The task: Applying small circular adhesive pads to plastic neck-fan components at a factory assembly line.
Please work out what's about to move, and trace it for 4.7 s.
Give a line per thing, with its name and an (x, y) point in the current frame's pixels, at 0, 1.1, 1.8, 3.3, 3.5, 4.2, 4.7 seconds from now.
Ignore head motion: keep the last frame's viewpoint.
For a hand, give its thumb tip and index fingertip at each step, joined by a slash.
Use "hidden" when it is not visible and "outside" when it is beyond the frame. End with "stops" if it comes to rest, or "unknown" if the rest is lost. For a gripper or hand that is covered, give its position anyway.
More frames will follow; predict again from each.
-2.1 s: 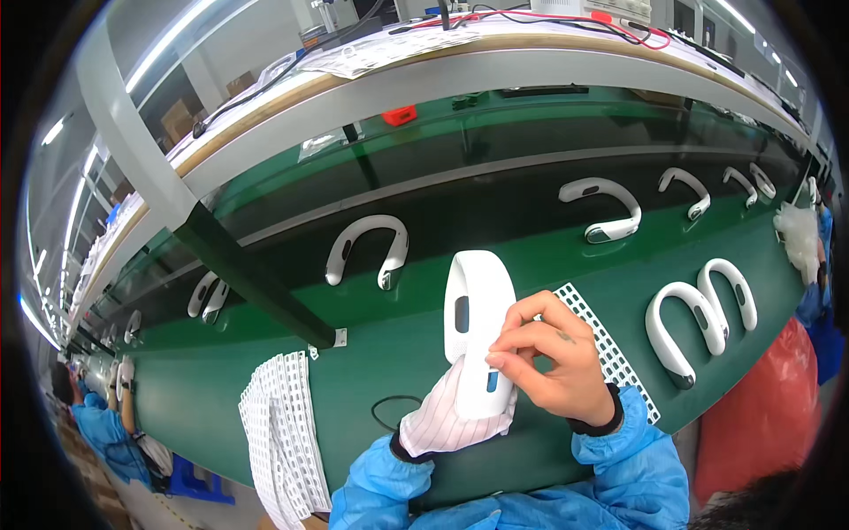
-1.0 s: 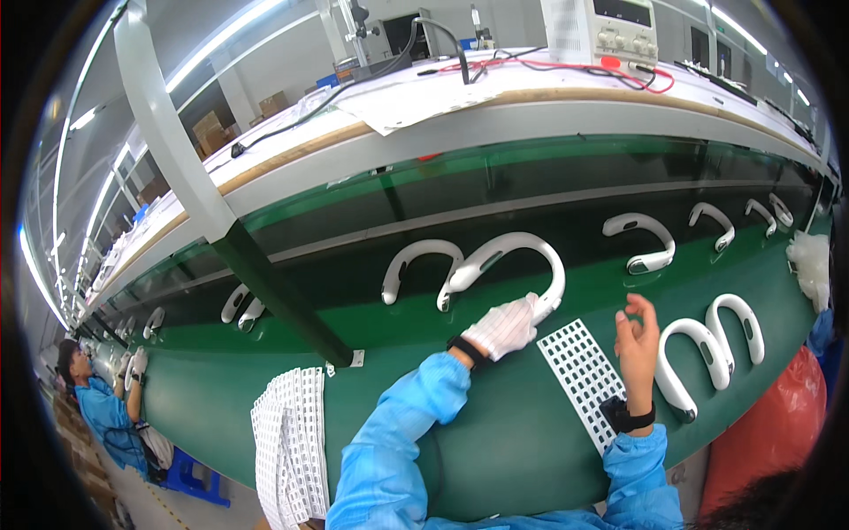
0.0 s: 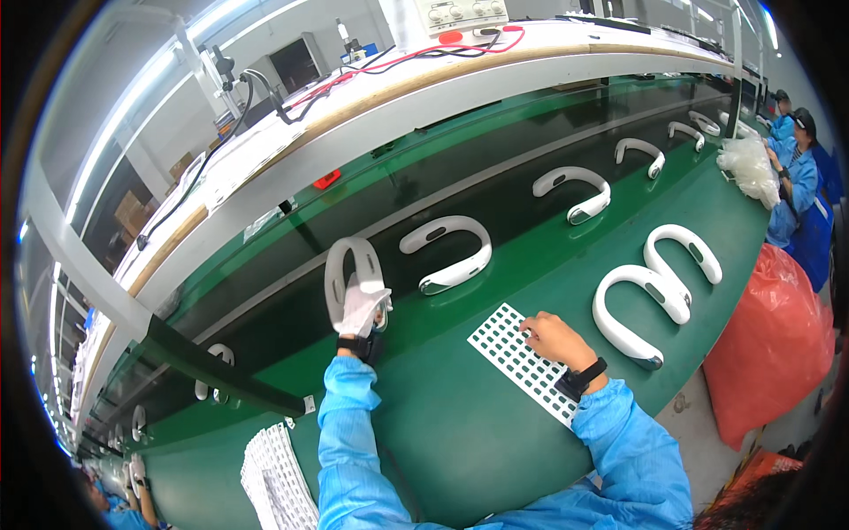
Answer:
white U-shaped neck fan: (354, 274) (371, 355) (399, 363) (398, 364) (402, 361) (406, 313) (411, 273)
left hand: (386, 291)/(384, 295) (434, 391)/(424, 366) (454, 408)/(453, 387) (463, 428)/(456, 398) (464, 428)/(456, 398) (451, 374)/(441, 343) (399, 304)/(393, 293)
right hand: (531, 341)/(523, 332) (536, 334)/(531, 327) (434, 381)/(430, 370) (422, 397)/(419, 387) (421, 395)/(420, 386) (466, 329)/(467, 287) (539, 310)/(536, 302)

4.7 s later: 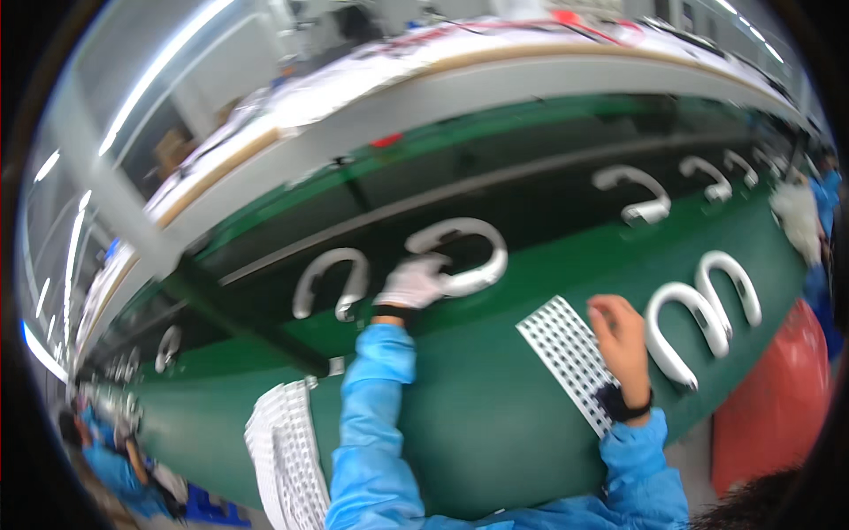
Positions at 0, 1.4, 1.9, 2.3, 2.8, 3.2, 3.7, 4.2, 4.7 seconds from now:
white U-shaped neck fan: (467, 249) (646, 216) stops
white U-shaped neck fan: (333, 276) (440, 303) (457, 322) (463, 331) (464, 335) (466, 336) (463, 339) (466, 343) (472, 338)
left hand: (446, 279)/(440, 266) (485, 385)/(471, 348) (502, 403)/(482, 358) (508, 408)/(495, 363) (506, 418)/(480, 356) (505, 423)/(483, 362) (497, 418)/(488, 377) (502, 420)/(486, 373) (504, 409)/(481, 357)
right hand: (595, 312)/(594, 303) (587, 315)/(588, 304) (494, 360)/(492, 348) (476, 372)/(482, 364) (477, 373)/(485, 364) (476, 380)/(479, 369) (467, 384)/(476, 377) (470, 380)/(476, 372) (479, 357)/(492, 301)

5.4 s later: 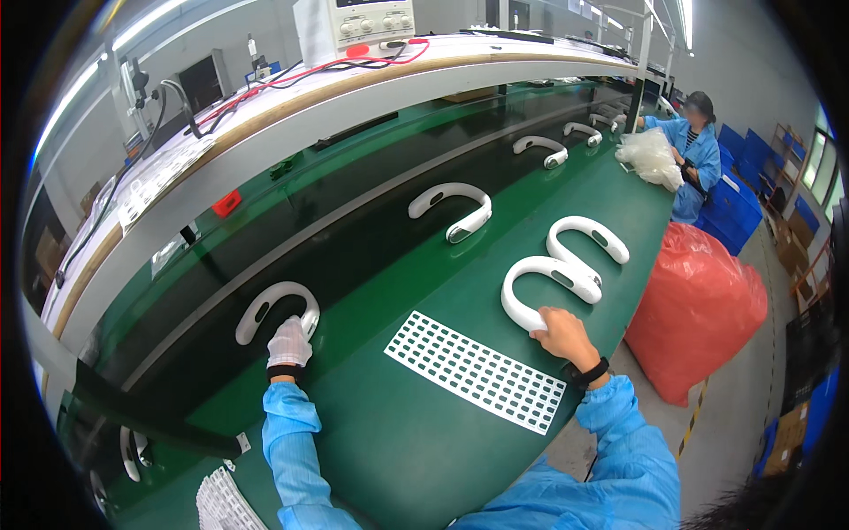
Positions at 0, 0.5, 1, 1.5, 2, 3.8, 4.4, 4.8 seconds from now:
white U-shaped neck fan: (281, 306) (423, 213) stops
white U-shaped neck fan: (541, 285) (365, 340) (341, 355) (354, 358) (340, 419) (339, 481) stops
left hand: (307, 337)/(301, 327) (353, 347)/(383, 318) (420, 427)/(416, 403) (423, 434)/(420, 415) (325, 389)/(309, 372) (334, 409)/(317, 391) stops
right hand: (534, 341)/(543, 323) (463, 354)/(448, 337) (466, 339)/(460, 330) (461, 337)/(460, 329) (481, 327)/(480, 319) (345, 494)/(334, 484) (350, 496)/(333, 480) (341, 475)/(313, 432)

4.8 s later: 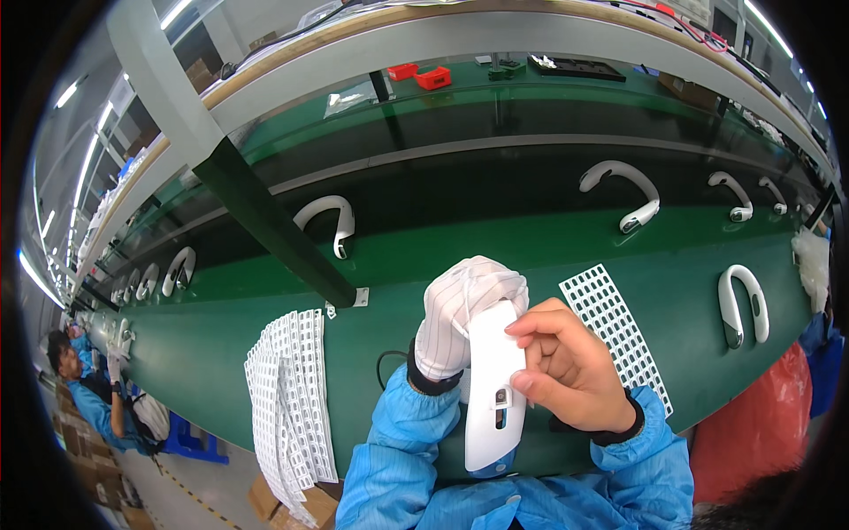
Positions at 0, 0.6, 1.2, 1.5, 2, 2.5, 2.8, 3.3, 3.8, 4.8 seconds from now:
white U-shaped neck fan: (495, 387) (503, 270) (513, 224) (538, 222) (590, 210) stops
white U-shaped neck fan: (743, 299) (755, 296) (732, 281) (667, 243) (583, 242) (560, 280) (516, 317) (481, 345) (505, 357) (513, 356)
left hand: (521, 317)/(518, 285) (479, 211)/(474, 208) (489, 223)/(484, 226) (516, 211)/(504, 222) (592, 336)/(593, 314) (520, 321)/(529, 299) (471, 248)/(464, 238) (528, 262)/(509, 253) (542, 272)/(529, 264) (546, 280)/(539, 268)
right hand: (509, 387)/(511, 329) (714, 290)/(727, 279) (715, 319)/(728, 307) (673, 325)/(684, 298) (635, 300)/(635, 279) (623, 314)/(620, 304) (616, 321)/(618, 308) (622, 319)/(627, 310) (591, 319)/(592, 309) (522, 372)/(526, 360)

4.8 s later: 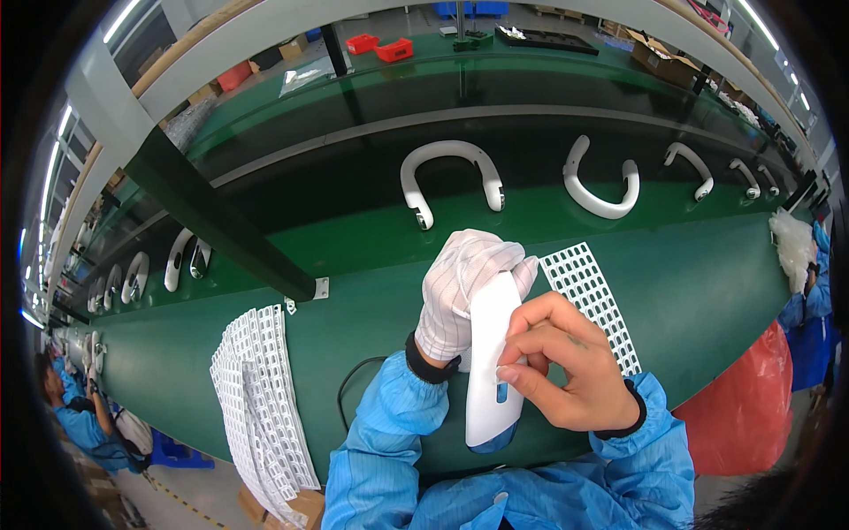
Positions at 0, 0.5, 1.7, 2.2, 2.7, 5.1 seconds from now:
white U-shaped neck fan: (494, 360) (498, 359) hidden (498, 359) (574, 277) (574, 161)
white U-shaped neck fan: (188, 257) (188, 257) (188, 257) (188, 257) (188, 257) (478, 283)
right hand: (505, 378)/(509, 365) (507, 376)/(513, 365) (506, 371)/(511, 360) (512, 362)/(521, 313) (637, 283)/(627, 273) (594, 233)/(595, 224)

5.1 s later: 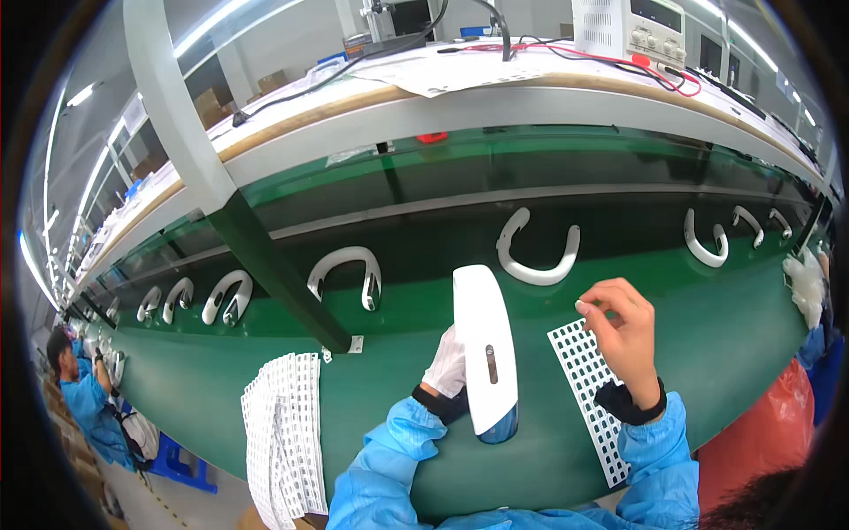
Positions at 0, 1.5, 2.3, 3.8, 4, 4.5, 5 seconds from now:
white U-shaped neck fan: (486, 347) (483, 353) (480, 351) (590, 252) stops
white U-shaped neck fan: (346, 270) (346, 270) (346, 270) (462, 251) (464, 248) (483, 274) (458, 279)
left hand: (485, 337)/(490, 328) (495, 349)/(497, 342) (486, 339)/(491, 333) (435, 272)/(425, 271) (440, 259)/(438, 265) (496, 294)/(487, 274) (495, 330)/(495, 296)
right hand: (584, 305)/(585, 298) (492, 371)/(492, 364) (489, 372)/(488, 360) (646, 314)/(642, 309) (601, 341)/(596, 336) (582, 358)/(589, 356) (572, 342)/(571, 332)

